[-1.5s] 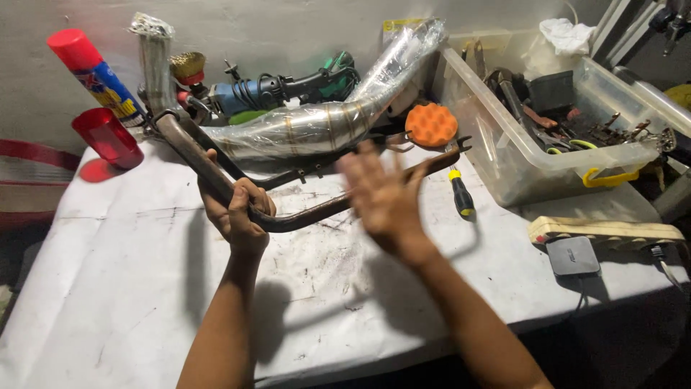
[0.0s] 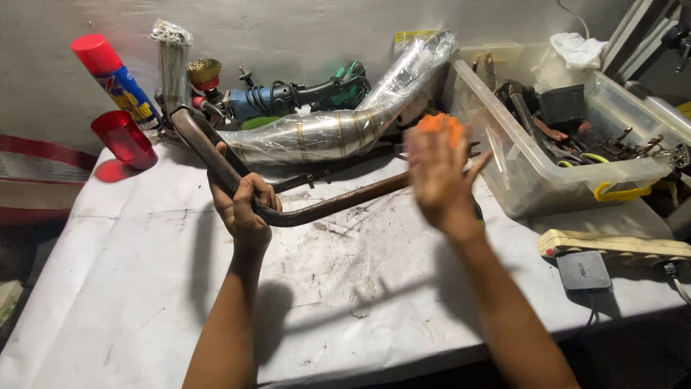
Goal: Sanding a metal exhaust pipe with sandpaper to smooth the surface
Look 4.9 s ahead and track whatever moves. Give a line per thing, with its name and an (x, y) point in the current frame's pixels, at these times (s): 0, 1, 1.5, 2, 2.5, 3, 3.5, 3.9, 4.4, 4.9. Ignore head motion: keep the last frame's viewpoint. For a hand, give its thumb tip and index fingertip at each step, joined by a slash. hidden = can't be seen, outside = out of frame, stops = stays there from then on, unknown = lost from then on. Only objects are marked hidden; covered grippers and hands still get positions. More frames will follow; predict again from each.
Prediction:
rusty bent metal pipe: (297, 217) (303, 216) (298, 193) (299, 194) (295, 192) (303, 199) (301, 202) (301, 206) stops
brown sandpaper sheet: hidden (482, 146) (443, 167) (368, 189) (365, 194) (389, 188) (378, 186) (349, 195) (388, 196) (453, 167)
left hand: (245, 178)/(223, 146) (240, 176)/(241, 165) (231, 157)/(211, 136) (229, 158)/(217, 139) (221, 158)/(204, 136) (230, 167)/(207, 146) (226, 169)/(205, 149) (222, 174)/(200, 151) stops
right hand: (412, 158)/(416, 127) (519, 153)/(515, 137) (411, 174)/(429, 131) (348, 196)/(342, 164) (341, 208)/(343, 168) (352, 209)/(372, 158) (351, 194)/(365, 153) (313, 217)/(329, 170) (356, 216)/(374, 165) (430, 163)/(444, 141)

